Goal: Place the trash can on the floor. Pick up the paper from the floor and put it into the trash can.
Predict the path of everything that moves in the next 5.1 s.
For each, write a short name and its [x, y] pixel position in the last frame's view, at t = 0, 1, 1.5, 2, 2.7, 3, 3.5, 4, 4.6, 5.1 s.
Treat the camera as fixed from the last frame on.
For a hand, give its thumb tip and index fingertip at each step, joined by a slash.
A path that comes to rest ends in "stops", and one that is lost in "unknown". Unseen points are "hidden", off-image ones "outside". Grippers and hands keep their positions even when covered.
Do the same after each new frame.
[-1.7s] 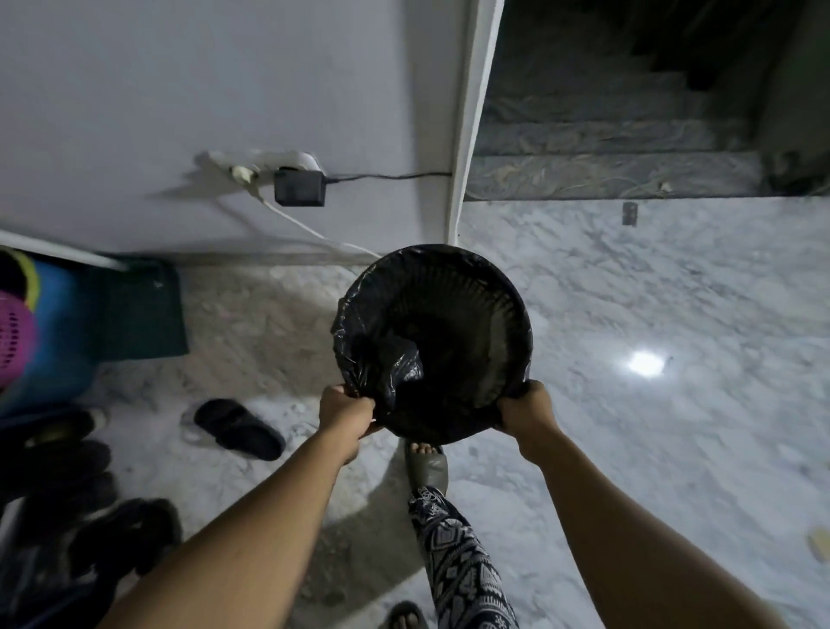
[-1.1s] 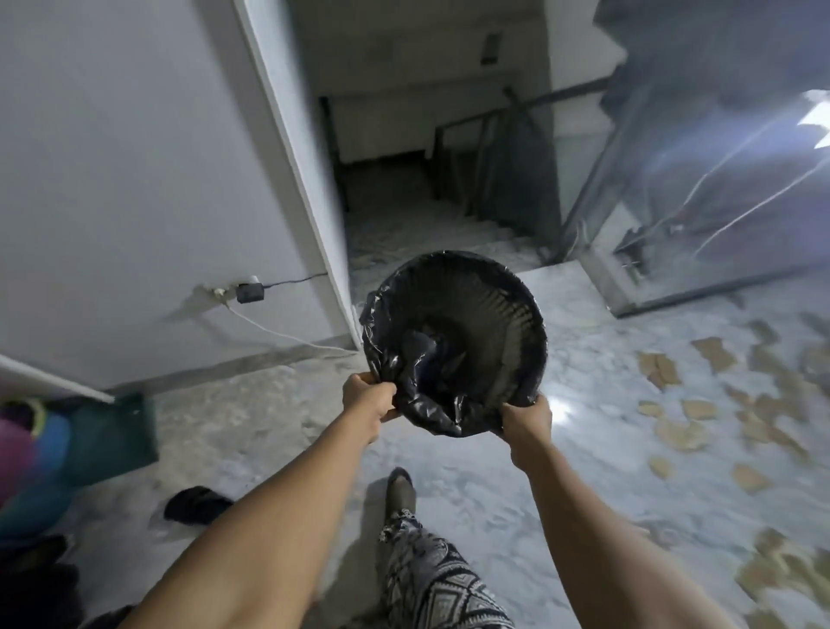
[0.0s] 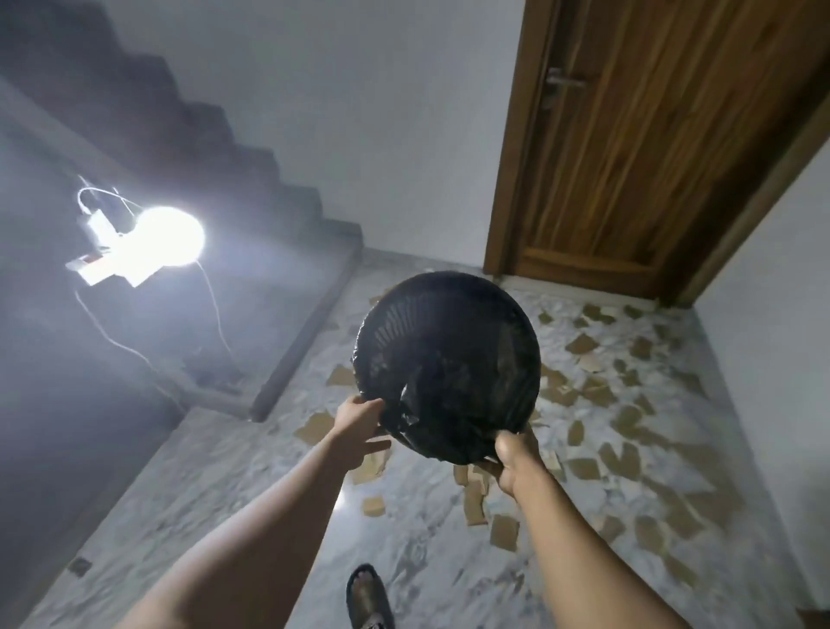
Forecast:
black mesh trash can with liner: [446, 367] [450, 322] [442, 341] stops
bunch of torn cardboard scraps: hidden [461, 470] [461, 470] [461, 470] [458, 474] [451, 456] [470, 476] [469, 467] [466, 472] [466, 463]
bunch of torn cardboard scraps: hidden [485, 482] [485, 482] [485, 482] [479, 511] [480, 480] [510, 466] [503, 454] [512, 453] [514, 474]
left hand: [386, 409]/[391, 403] [423, 340]/[425, 339] [422, 347]/[424, 353] [445, 387]/[441, 382] [458, 478]/[461, 462] [450, 454]/[444, 451] [466, 474]/[472, 461] [469, 463]/[465, 458] stops
right hand: [487, 424]/[496, 408] [471, 347]/[470, 343] [464, 348]/[463, 346] [458, 376]/[464, 369] [468, 491]/[480, 475] [469, 468]/[475, 466] [497, 470]/[497, 457] [490, 446]/[495, 449] [500, 441]/[503, 446] [494, 460]/[504, 458]

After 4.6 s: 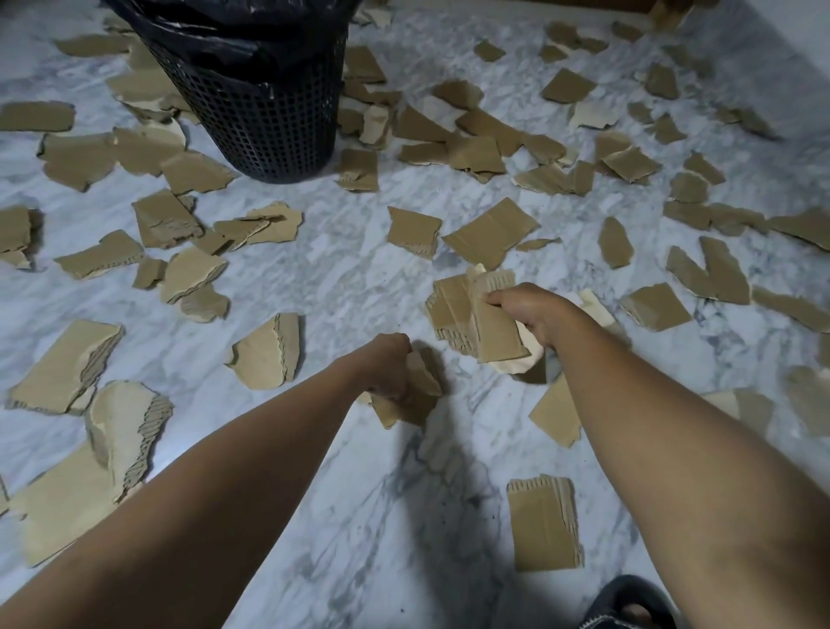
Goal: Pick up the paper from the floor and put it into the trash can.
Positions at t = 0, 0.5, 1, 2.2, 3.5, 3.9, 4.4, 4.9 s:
bunch of torn cardboard scraps: [406, 393] [401, 374] [471, 311] [416, 382] [504, 434] [406, 340] [373, 323] [295, 348]
bunch of torn cardboard scraps: [493, 320] [504, 361] [566, 387] [581, 363] [559, 358] [491, 366] [486, 348] [444, 360]
left hand: [406, 395]/[401, 360] [405, 382]/[405, 359] [481, 324]/[476, 313] [432, 384]/[406, 356] [483, 430]/[493, 398] [413, 364]/[391, 339] [365, 340]/[367, 333] [290, 366]/[272, 360]
right hand: [485, 295]/[488, 305] [476, 347]/[495, 335] [547, 373]/[554, 367] [585, 350]/[591, 345] [558, 347]/[593, 334] [482, 368]/[499, 330] [474, 339]/[497, 313] [412, 358]/[453, 327]

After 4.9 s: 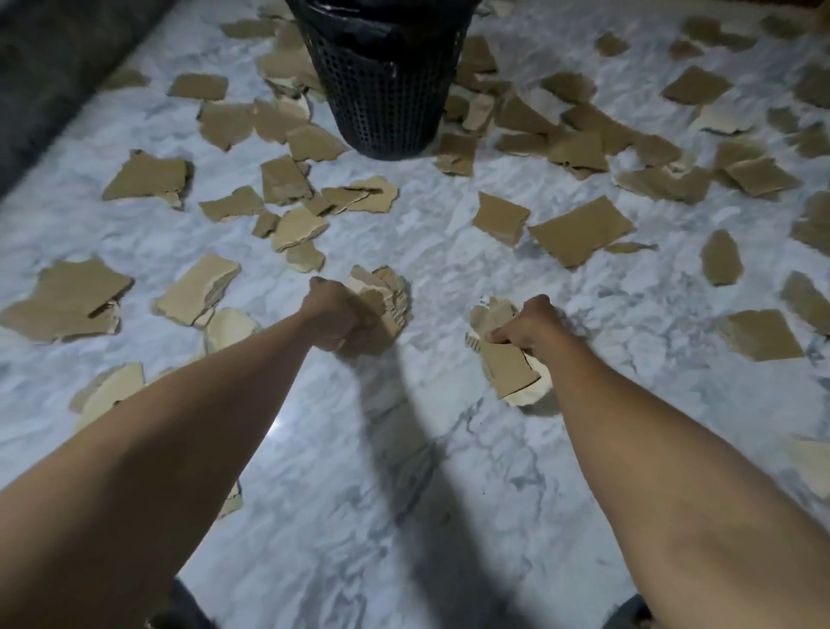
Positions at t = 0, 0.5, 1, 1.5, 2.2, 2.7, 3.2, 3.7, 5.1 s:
bunch of torn cardboard scraps: [372, 311] [232, 318] [216, 484] [216, 493] [220, 407] [141, 394] [130, 388] [136, 379] [130, 258]
bunch of torn cardboard scraps: [507, 351] [366, 324] [235, 364] [261, 361] [279, 332] [215, 291] [188, 318] [203, 316] [190, 204]
left hand: [367, 323]/[352, 316] [221, 332]/[224, 335] [186, 482]/[194, 460] [204, 497]/[205, 481] [216, 415]/[204, 375] [154, 397]/[130, 386] [141, 400]/[111, 381] [134, 390]/[83, 324] [118, 257]/[35, 232]
right hand: [479, 338]/[524, 317] [338, 309]/[365, 293] [216, 349]/[239, 323] [227, 349]/[260, 329] [256, 307]/[277, 298] [200, 286]/[209, 265] [192, 327]/[175, 309] [196, 325]/[182, 296] [156, 202]/[179, 161]

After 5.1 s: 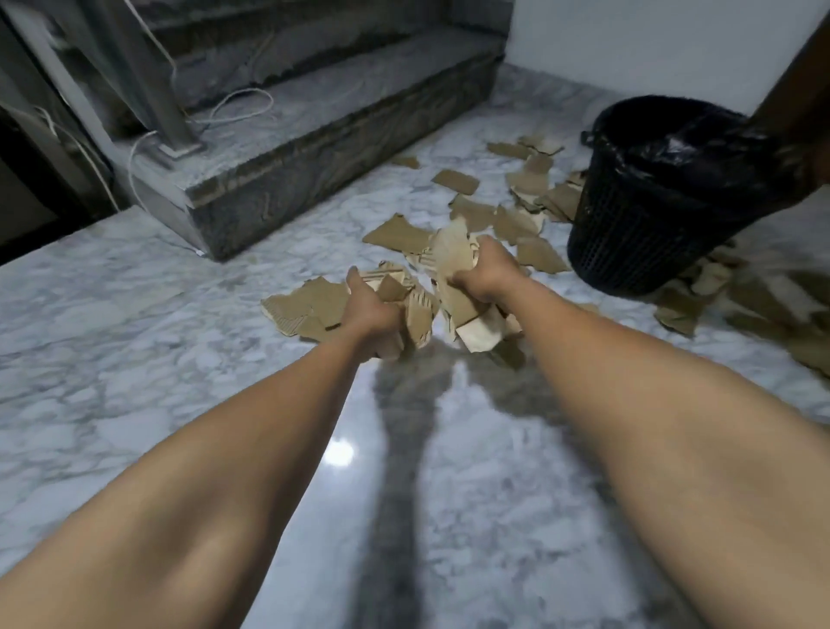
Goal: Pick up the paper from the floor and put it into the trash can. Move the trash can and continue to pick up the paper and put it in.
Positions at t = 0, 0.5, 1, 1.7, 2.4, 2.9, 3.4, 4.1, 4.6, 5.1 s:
black mesh trash can with liner: [674, 188] [674, 188] [674, 188] [601, 61] [400, 114] [401, 131] stops
bunch of torn cardboard scraps: [401, 309] outside hidden hidden hidden hidden hidden hidden hidden hidden
bunch of torn cardboard scraps: [464, 285] outside hidden hidden hidden hidden hidden hidden hidden hidden
bunch of torn cardboard scraps: [298, 313] [298, 313] [298, 313] [298, 313] [298, 313] [298, 313] [310, 320] [342, 318] [375, 279] [385, 385]
bunch of torn cardboard scraps: [326, 300] [326, 300] [326, 300] [326, 300] [326, 300] [326, 300] [326, 302] [424, 294] [443, 310] [462, 303]
left hand: [397, 306]/[352, 266] outside [666, 148]/[642, 135] [526, 51]/[527, 53] [351, 111]/[346, 104] [339, 122]/[326, 143] [299, 327]/[288, 298] [346, 291]/[323, 286] [377, 277]/[352, 276] [374, 378]/[400, 351]
right hand: [446, 277]/[470, 251] outside [764, 174]/[806, 146] [651, 87]/[640, 93] [434, 131]/[429, 131] [425, 129]/[429, 146] [320, 307]/[347, 290] [423, 285]/[441, 297] [444, 309]/[465, 306] [463, 301]/[481, 291]

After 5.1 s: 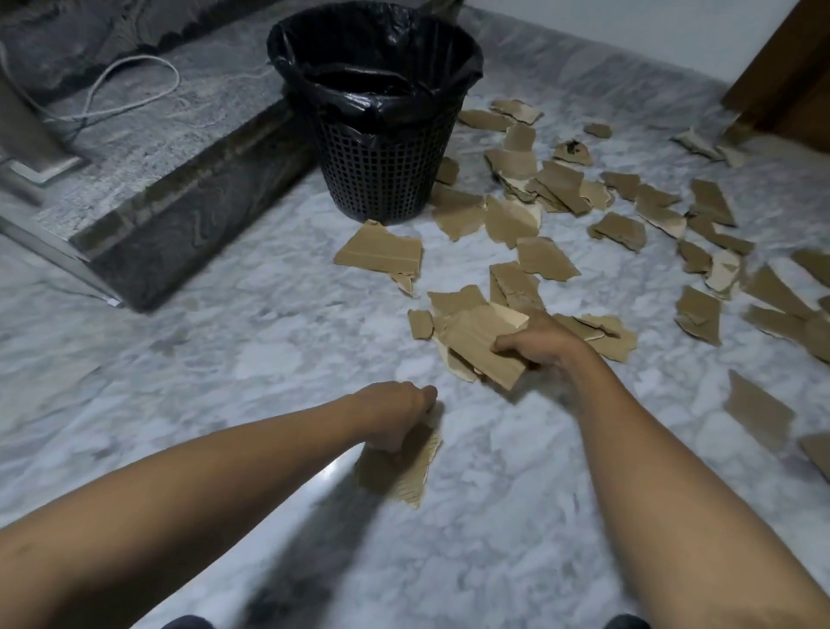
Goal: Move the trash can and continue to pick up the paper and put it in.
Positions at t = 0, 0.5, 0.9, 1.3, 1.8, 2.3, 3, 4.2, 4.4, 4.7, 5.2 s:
bunch of torn cardboard scraps: [402, 457] [391, 348] [437, 358] [448, 351] [449, 362] [432, 351] [491, 312] [406, 258] [406, 266] [419, 283] [409, 290]
bunch of torn cardboard scraps: [484, 342] [440, 376] [502, 385] [520, 330] [488, 306] [531, 255] [605, 337] [503, 263] [522, 250] [535, 265] [508, 287]
left hand: [391, 455]/[414, 411] [371, 333]/[379, 317] [432, 340]/[454, 326] [448, 344]/[460, 323] [448, 356]/[445, 304] [437, 356]/[421, 331] [499, 307]/[473, 284] [421, 236]/[398, 243] [423, 253]/[378, 239] [435, 274]/[383, 235] [426, 294]/[385, 271]
right hand: [489, 345]/[503, 324] [435, 382]/[455, 357] [494, 384]/[505, 359] [516, 322]/[536, 325] [472, 300]/[501, 281] [521, 256]/[536, 246] [594, 333]/[633, 321] [489, 260]/[487, 263] [507, 245]/[511, 249] [521, 254]/[554, 263] [498, 282]/[519, 278]

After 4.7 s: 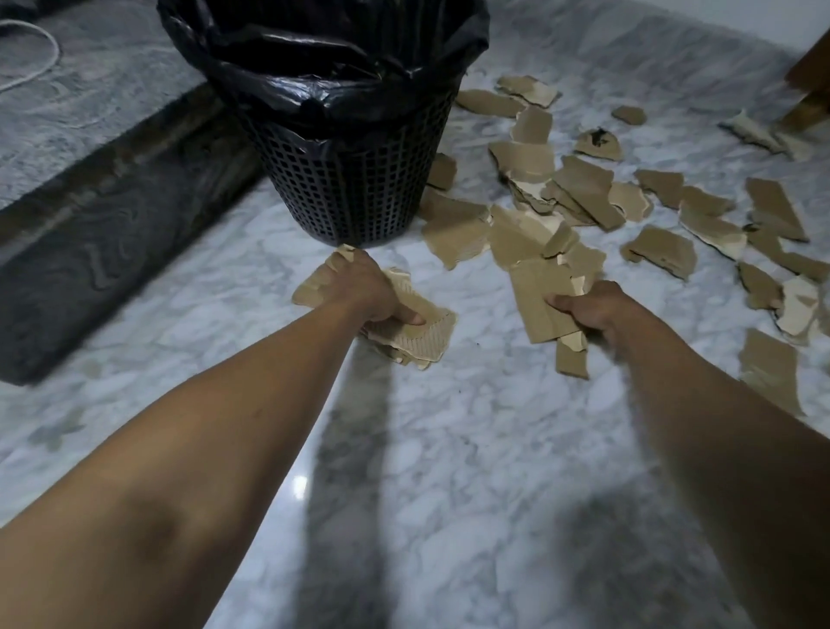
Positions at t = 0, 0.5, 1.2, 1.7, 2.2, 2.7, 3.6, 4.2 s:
black mesh trash can with liner: [337, 110] [337, 110] [337, 110] [337, 110] [337, 110] [337, 110] [337, 110] outside
bunch of torn cardboard scraps: [405, 324] [389, 342] [397, 377] [461, 369] [466, 395] [475, 370] hidden hidden
bunch of torn cardboard scraps: [555, 301] [521, 334] [516, 384] [539, 374] [541, 394] [560, 350] hidden hidden
left hand: [424, 320]/[357, 262] [409, 357]/[357, 317] [412, 374]/[393, 351] [492, 367]/[453, 344] [507, 398]/[463, 364] [496, 356]/[470, 329] outside/[244, 13] outside
right hand: [537, 290]/[579, 297] [507, 330]/[534, 321] [502, 384]/[517, 380] [524, 371]/[530, 365] [527, 394]/[528, 384] [558, 350]/[554, 340] outside outside

